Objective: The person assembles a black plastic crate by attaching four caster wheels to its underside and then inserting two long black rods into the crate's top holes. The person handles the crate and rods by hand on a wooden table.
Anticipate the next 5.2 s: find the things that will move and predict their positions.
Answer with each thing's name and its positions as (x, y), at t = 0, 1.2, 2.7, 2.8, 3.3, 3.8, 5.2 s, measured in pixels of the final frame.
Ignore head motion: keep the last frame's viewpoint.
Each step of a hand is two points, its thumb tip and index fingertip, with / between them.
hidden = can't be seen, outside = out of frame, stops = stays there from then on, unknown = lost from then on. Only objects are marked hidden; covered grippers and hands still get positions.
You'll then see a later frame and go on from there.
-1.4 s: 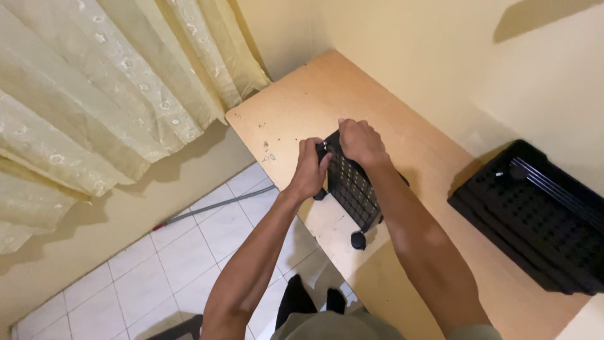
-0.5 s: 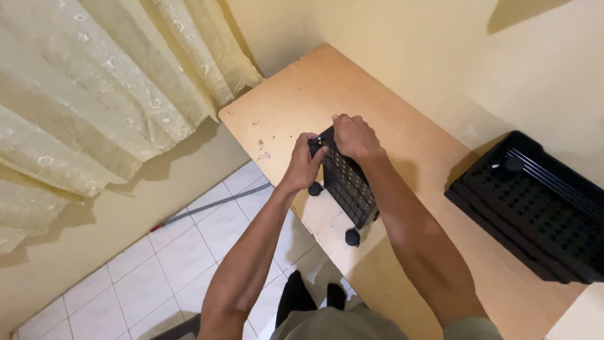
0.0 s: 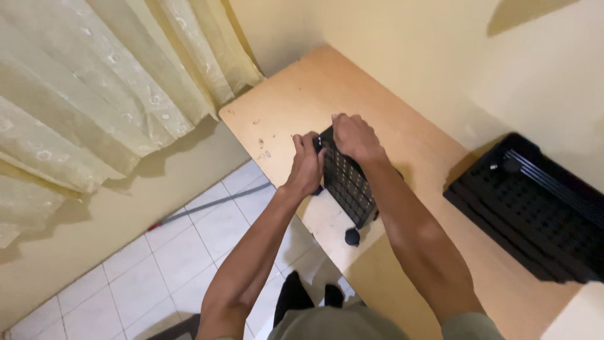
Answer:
black perforated plastic crate: (347, 183) (356, 173) (361, 169) stops
left hand: (324, 150)/(315, 134) (328, 143)/(317, 130) (332, 274)/(335, 264) (349, 292)/(351, 284) (419, 330)/(416, 323) outside (495, 197)/(486, 186)
right hand: (335, 119)/(339, 125) (345, 136)/(352, 117) (434, 281)/(427, 275) (428, 305)/(422, 298) outside outside (520, 196)/(515, 193)

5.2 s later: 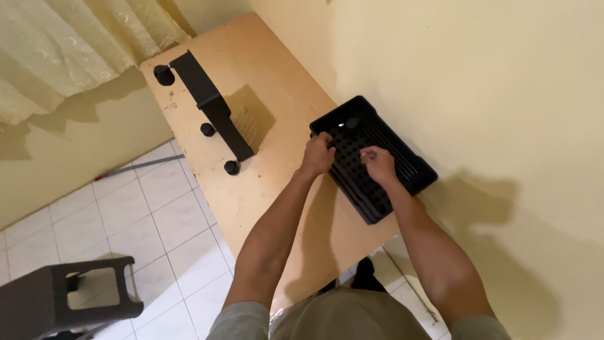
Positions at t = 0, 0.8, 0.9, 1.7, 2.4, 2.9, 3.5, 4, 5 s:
black perforated plastic crate: (213, 106) (213, 106) (213, 106) (213, 106) (213, 106) (213, 106) (213, 106) (213, 106) (208, 92)
black caster wheel: (164, 75) (164, 75) (164, 75) (164, 75) (164, 75) (164, 75) (164, 75) (164, 75) (152, 60)
black caster wheel: (352, 123) hidden hidden (350, 145) (310, 239) (255, 297) (137, 264) (128, 213) (177, 114)
left hand: (333, 150)/(329, 140) (349, 151)/(352, 125) (348, 151)/(352, 129) (343, 140)/(352, 137) (325, 241)/(320, 232) (268, 294)/(264, 284) (150, 262)/(150, 249) (139, 209)/(145, 207) (188, 115)/(185, 111)
right hand: (363, 155)/(363, 152) (363, 145)/(356, 137) (362, 146)/(355, 140) (365, 154)/(361, 147) (333, 235)/(332, 226) (280, 274)/(277, 268) (239, 227)/(239, 224) (243, 171)/(243, 170) (218, 68)/(228, 67)

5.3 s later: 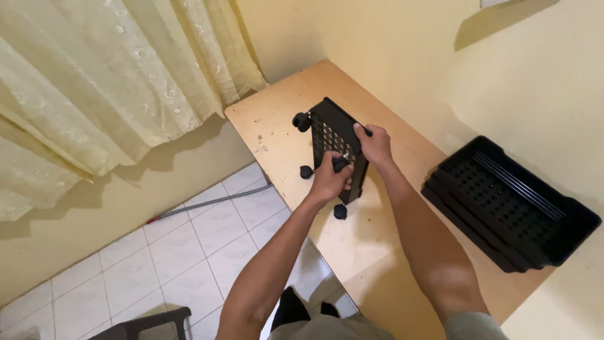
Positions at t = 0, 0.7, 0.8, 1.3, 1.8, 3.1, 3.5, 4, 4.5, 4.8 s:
black caster wheel: (340, 164) (347, 160) (346, 160) (349, 163) (349, 164) (353, 166) (352, 168) (351, 168) stops
left hand: (352, 166)/(343, 158) (361, 166)/(347, 153) (361, 168)/(348, 156) (361, 167)/(347, 154) (362, 165)/(348, 154) (363, 169)/(350, 156) (361, 173)/(350, 158) (363, 172)/(350, 158) (358, 174)/(350, 158) (363, 174)/(349, 161)

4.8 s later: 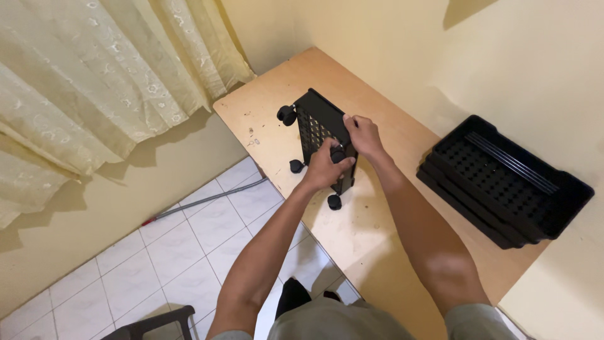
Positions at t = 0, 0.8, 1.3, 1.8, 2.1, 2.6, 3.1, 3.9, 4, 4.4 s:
black perforated plastic crate: (325, 136) (329, 140) (324, 141) (323, 146) (332, 149) (331, 171) (334, 173) (347, 170) (347, 167) (344, 165)
black caster wheel: (337, 155) hidden hidden hidden hidden (275, 188) (283, 181) (296, 171) (298, 169) (296, 162)
left hand: (354, 161)/(339, 148) (349, 143)/(321, 125) (371, 131)/(324, 99) (341, 135)/(306, 112) (318, 133)/(294, 113) (282, 157)/(286, 143) (285, 164)/(277, 165) (292, 151)/(293, 152) (292, 147)/(293, 147) (291, 138)/(292, 140)
right hand: (348, 118)/(352, 130) (361, 161)/(353, 170) (353, 168)/(347, 173) (359, 172)/(357, 179) (377, 177)/(374, 186) (377, 190)/(372, 197) (380, 194)/(380, 199) (375, 191)/(380, 198) (366, 193)/(379, 196) (343, 202)/(362, 195)

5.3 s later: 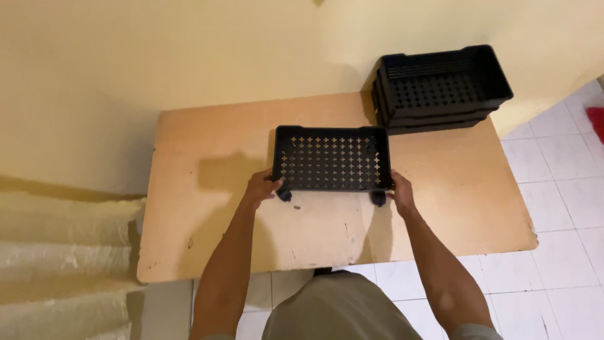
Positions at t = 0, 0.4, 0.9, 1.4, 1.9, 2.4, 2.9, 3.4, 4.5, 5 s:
black perforated plastic crate: (332, 160) (326, 160) (322, 155) (322, 151) (333, 152) (334, 144) stops
black caster wheel: (284, 195) (282, 194) (282, 191) (288, 190) (296, 188) (292, 183) stops
long black rod: hidden hidden hidden hidden hidden hidden hidden hidden (459, 62) (484, 118)
left hand: (281, 182)/(280, 171) (277, 181)/(275, 165) (276, 179)/(263, 165) (296, 155)/(288, 146) (403, 141)/(398, 137) (461, 145)/(457, 139) (466, 109)/(463, 101) (477, 110)/(467, 91) (491, 156)/(473, 153) (512, 157)/(486, 159)
right hand: (393, 173)/(386, 170) (379, 167)/(374, 171) (384, 160)/(377, 164) (416, 185)/(414, 187) (490, 165)/(483, 165) (526, 156)/(516, 156) (527, 112)/(518, 113) (514, 66)/(508, 65) (470, 66)/(468, 62) (499, 117)/(489, 114)

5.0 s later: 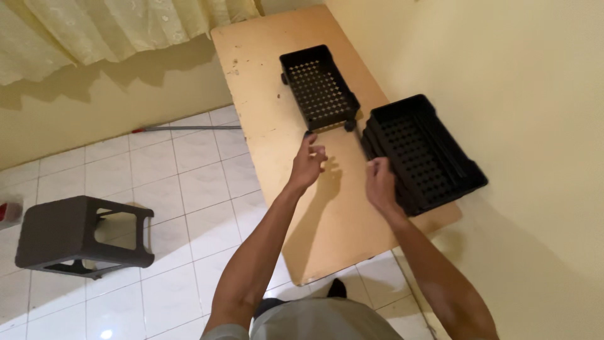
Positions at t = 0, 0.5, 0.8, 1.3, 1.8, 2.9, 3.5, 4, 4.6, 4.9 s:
black caster wheel: (284, 78) (284, 78) (284, 78) (284, 78) (284, 78) (292, 76) (287, 74) (284, 72) stops
long black rod: (364, 151) (242, 168) (202, 160) (201, 121) (200, 61) outside outside outside (325, 7) (328, 8)
left hand: (322, 150)/(316, 135) (224, 148)/(224, 145) (184, 145)/(187, 144) (186, 107)/(187, 106) (200, 59)/(200, 57) outside outside outside (330, 3)/(334, 3) (331, 6)/(335, 7)
right hand: (370, 162)/(374, 162) (262, 194)/(266, 192) (234, 188)/(238, 188) (235, 149)/(231, 144) (246, 102)/(249, 99) (301, 83)/(304, 85) (312, 66)/(316, 71) (311, 52)/(331, 58) (312, 50)/(330, 48) (310, 51)/(330, 51)

